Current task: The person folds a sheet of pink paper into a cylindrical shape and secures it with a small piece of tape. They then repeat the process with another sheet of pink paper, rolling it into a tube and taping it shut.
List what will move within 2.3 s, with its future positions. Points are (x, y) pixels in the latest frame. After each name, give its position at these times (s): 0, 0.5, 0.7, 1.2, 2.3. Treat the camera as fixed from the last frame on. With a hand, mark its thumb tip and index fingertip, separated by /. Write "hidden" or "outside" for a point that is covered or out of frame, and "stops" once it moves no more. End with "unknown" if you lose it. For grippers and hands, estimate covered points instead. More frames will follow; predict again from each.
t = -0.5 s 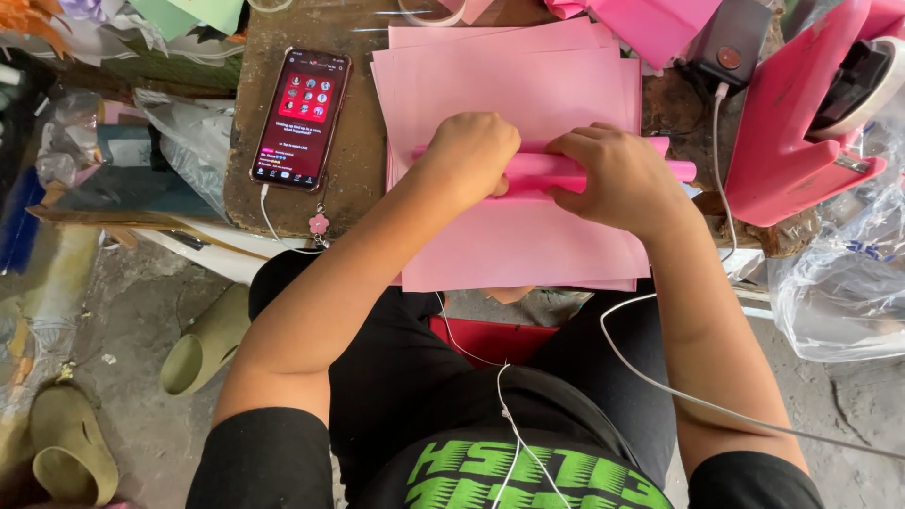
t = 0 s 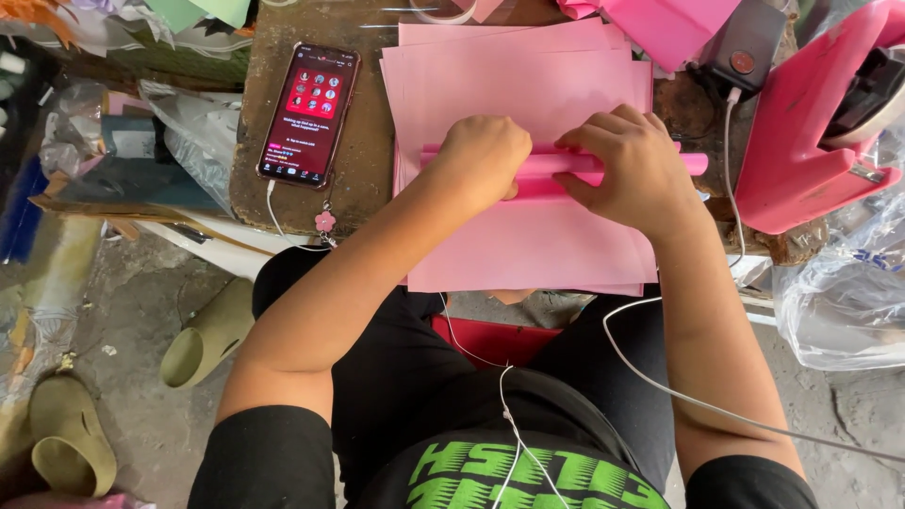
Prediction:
folded bright pink paper sheet: (557, 170) (551, 172) (550, 172) (544, 171) (570, 157)
left hand: (505, 187)/(503, 166) (521, 160)/(522, 147) (546, 255)/(527, 160) (501, 257)/(488, 162) (453, 198)/(446, 179)
right hand: (564, 178)/(569, 152) (567, 140)/(571, 138) (566, 142)/(569, 137) (564, 146)/(565, 135) (464, 205)/(456, 167)

